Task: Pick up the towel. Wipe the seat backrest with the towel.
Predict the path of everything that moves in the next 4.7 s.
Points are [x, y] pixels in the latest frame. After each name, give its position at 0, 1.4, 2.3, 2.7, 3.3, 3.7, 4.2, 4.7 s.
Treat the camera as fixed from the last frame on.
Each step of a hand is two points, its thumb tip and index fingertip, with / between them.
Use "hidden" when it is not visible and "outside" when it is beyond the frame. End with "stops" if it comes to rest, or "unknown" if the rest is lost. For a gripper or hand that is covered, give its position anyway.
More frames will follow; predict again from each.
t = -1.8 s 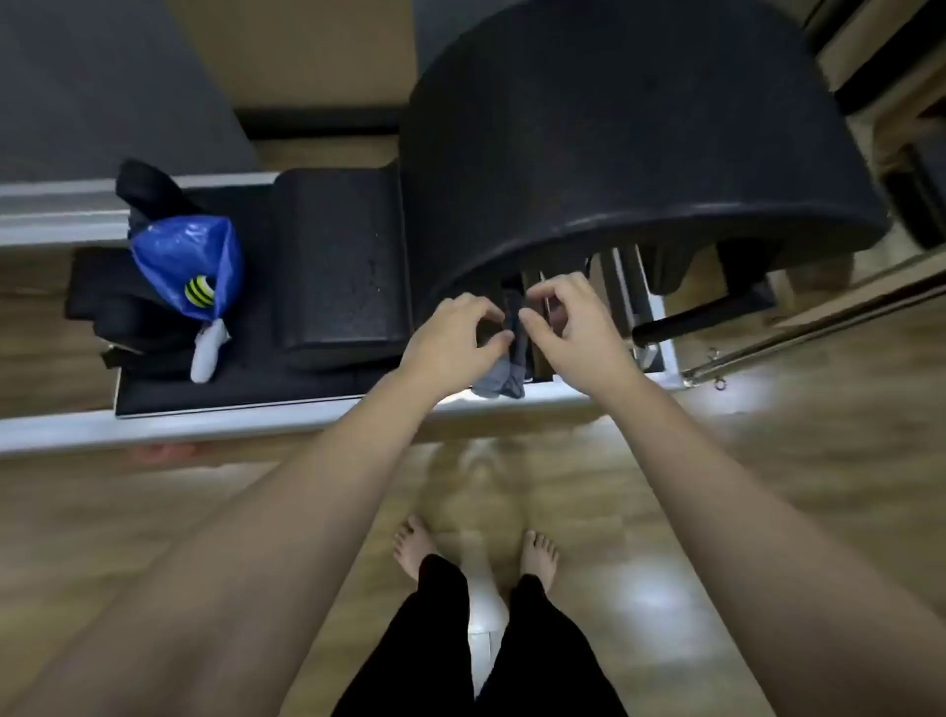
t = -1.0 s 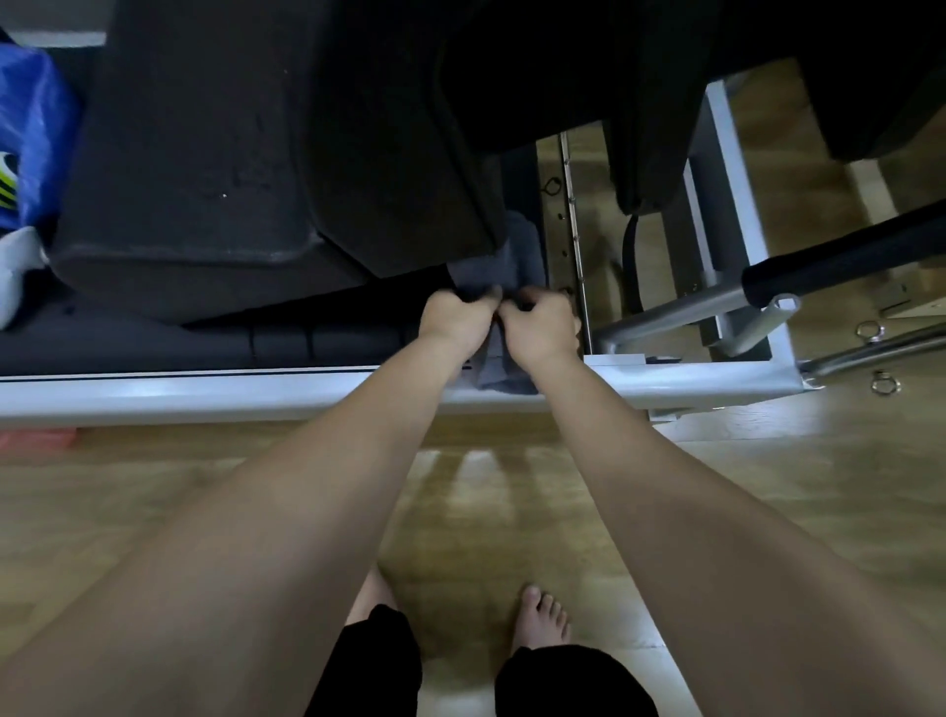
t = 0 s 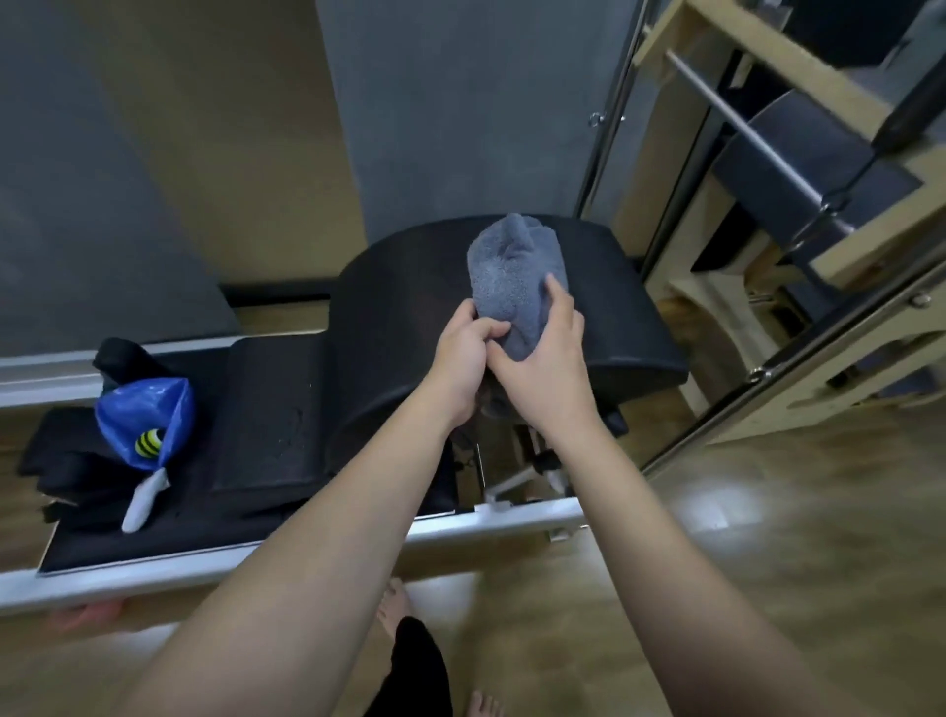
gray towel: [516, 288] [583, 282] [605, 297] [602, 275] [608, 241] [578, 273] [606, 255] [612, 222]
left hand: [504, 330]/[511, 304] [538, 323]/[530, 319] [537, 331]/[528, 325] stops
right hand: [486, 339]/[549, 276] [573, 317]/[579, 289] [603, 326]/[611, 297] [590, 304]/[597, 278] [598, 257]/[610, 239] [577, 299]/[578, 271] [595, 281]/[603, 256] [603, 239]/[614, 227]

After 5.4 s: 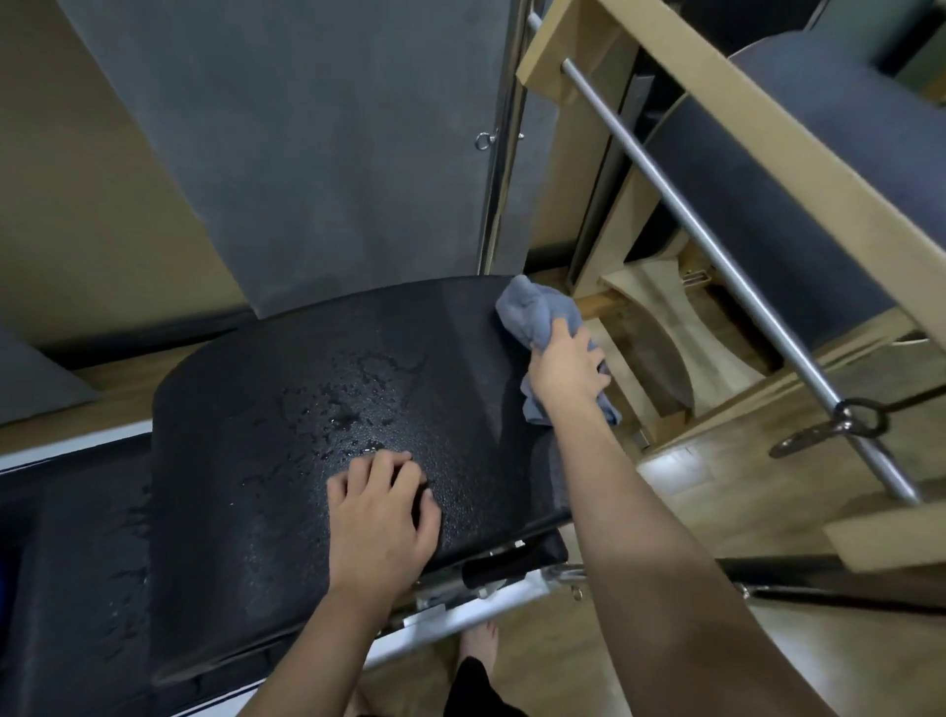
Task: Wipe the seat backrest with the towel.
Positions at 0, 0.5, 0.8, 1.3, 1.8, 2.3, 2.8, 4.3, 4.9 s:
gray towel: [548, 340] [577, 410] [579, 413] [588, 407] [504, 476] [536, 383] [498, 307] [497, 311] [459, 411]
right hand: [542, 352]/[552, 333] [570, 431]/[586, 402] [565, 436]/[580, 406] [575, 431]/[595, 399] [481, 533]/[495, 475] [519, 413]/[530, 374] [481, 340]/[497, 296] [487, 346]/[498, 295] [444, 486]/[440, 424]

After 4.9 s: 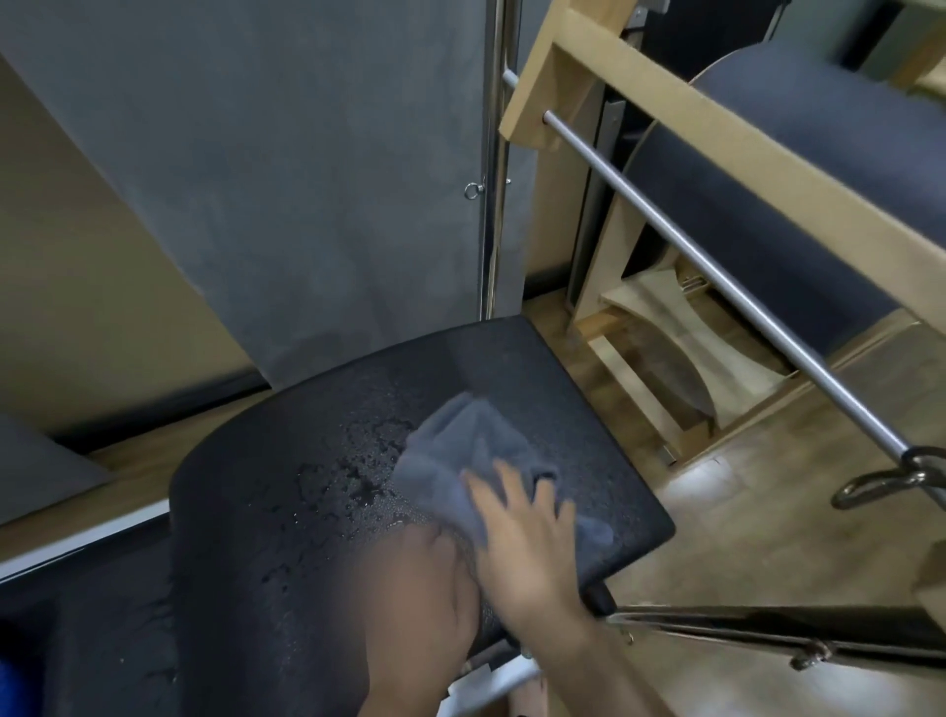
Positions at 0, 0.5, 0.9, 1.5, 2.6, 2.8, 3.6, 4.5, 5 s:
gray towel: [483, 470] [455, 353] [453, 464] [433, 477] [387, 507] [362, 394] [353, 399] [353, 394] [380, 533]
left hand: [461, 576]/[450, 558] [458, 576]/[447, 572] [474, 583]/[448, 579] [493, 607]/[456, 608] [321, 610]/[325, 654] [323, 610]/[328, 654] [320, 622]/[327, 660] [321, 632]/[326, 669] [324, 635]/[328, 664]
right hand: [478, 553]/[465, 487] [453, 384]/[442, 340] [466, 502]/[443, 455] [446, 528]/[421, 476] [405, 579]/[380, 511] [362, 428]/[346, 386] [354, 435]/[339, 391] [356, 428]/[340, 383] [392, 606]/[373, 539]

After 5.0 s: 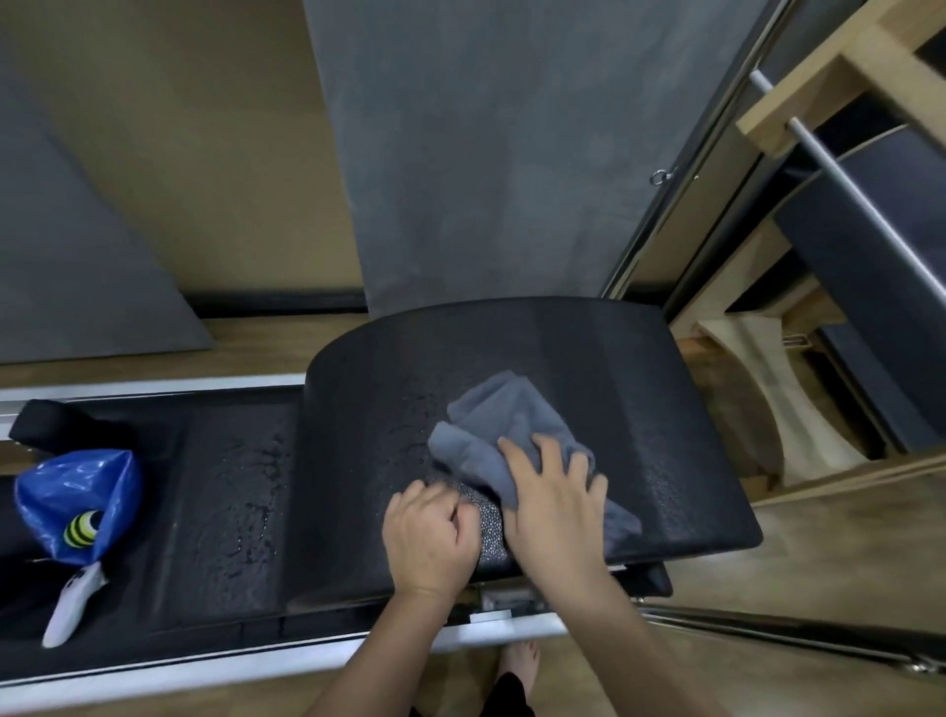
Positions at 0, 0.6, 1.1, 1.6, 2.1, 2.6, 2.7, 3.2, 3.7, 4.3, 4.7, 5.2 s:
gray towel: [517, 444] [525, 441] [532, 328] [509, 469] [517, 350] [515, 392] [521, 348] [522, 466] [517, 350] [485, 388] [443, 463] [441, 368]
left hand: [457, 506]/[455, 530] [458, 507]/[456, 533] [457, 502]/[456, 532] [460, 506]/[457, 531] [457, 505]/[456, 535] [459, 503]/[456, 533] [459, 503]/[458, 533] [434, 450]/[423, 476] [420, 452]/[407, 481] [378, 455]/[358, 427] [354, 463]/[357, 427] [362, 474]/[357, 426]
right hand: [513, 506]/[512, 446] [512, 514]/[515, 447] [524, 359]/[530, 313] [504, 532]/[503, 477] [507, 386]/[508, 343] [505, 430]/[507, 382] [511, 381]/[513, 332] [506, 547]/[509, 480] [506, 382]/[514, 350] [476, 426]/[482, 385] [435, 518]/[434, 467] [438, 412]/[435, 368]

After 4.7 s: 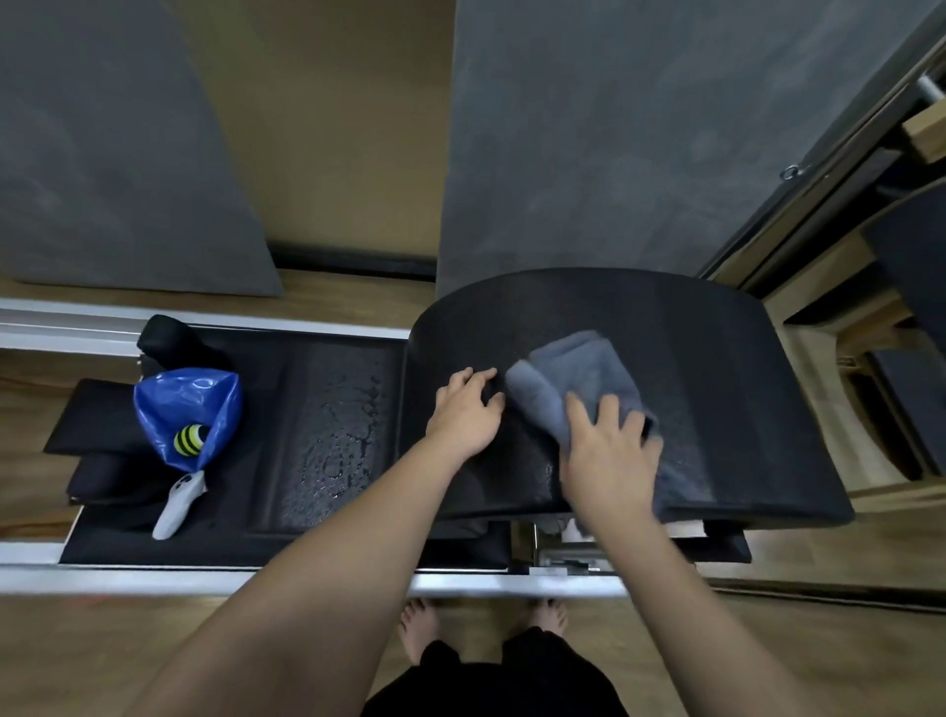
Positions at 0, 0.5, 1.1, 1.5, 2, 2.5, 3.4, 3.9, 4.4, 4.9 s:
gray towel: [588, 404] [582, 322] [573, 338] [574, 413] [572, 309] [550, 417] [530, 379] [517, 413] [563, 305] [523, 420]
left hand: [496, 397]/[493, 367] [500, 409]/[492, 367] [477, 408]/[492, 368] [480, 415]/[491, 372] [480, 400]/[492, 367] [460, 381]/[473, 356] [446, 381]/[465, 357] [444, 396]/[466, 368] [468, 408]/[468, 367] [466, 440]/[467, 367]
right hand: [577, 452]/[579, 407] [576, 361]/[574, 322] [570, 376]/[567, 330] [575, 467]/[566, 424] [570, 340]/[564, 301] [548, 467]/[546, 426] [529, 412]/[526, 386] [512, 460]/[505, 432] [554, 333]/[559, 301] [517, 472]/[515, 427]

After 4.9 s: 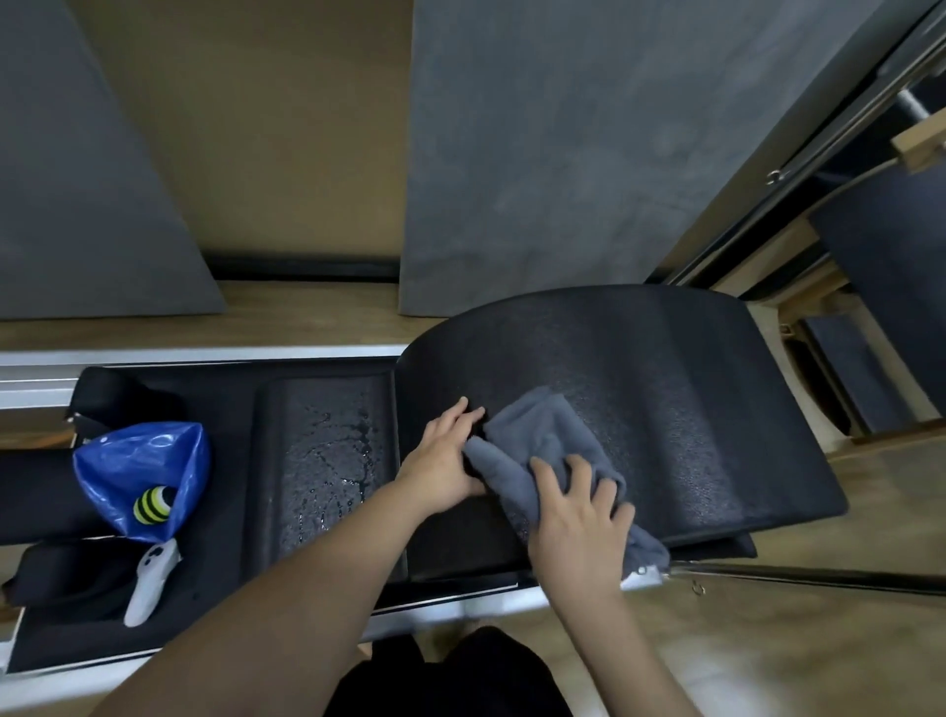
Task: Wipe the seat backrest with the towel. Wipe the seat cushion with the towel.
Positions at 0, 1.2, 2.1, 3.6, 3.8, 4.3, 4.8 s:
gray towel: [554, 466] [566, 358] [525, 378] [433, 379] [434, 455] [424, 381] [430, 472]
left hand: [492, 490]/[481, 407] [506, 459]/[447, 429] [471, 470]/[445, 442] [380, 388]/[372, 366] [396, 449]/[402, 436] [388, 406]/[393, 371] [399, 514]/[400, 467]
right hand: [555, 523]/[547, 475] [559, 396]/[554, 356] [523, 428]/[517, 391] [419, 402]/[424, 394] [399, 477]/[410, 450] [411, 398]/[416, 381] [415, 492]/[416, 464]

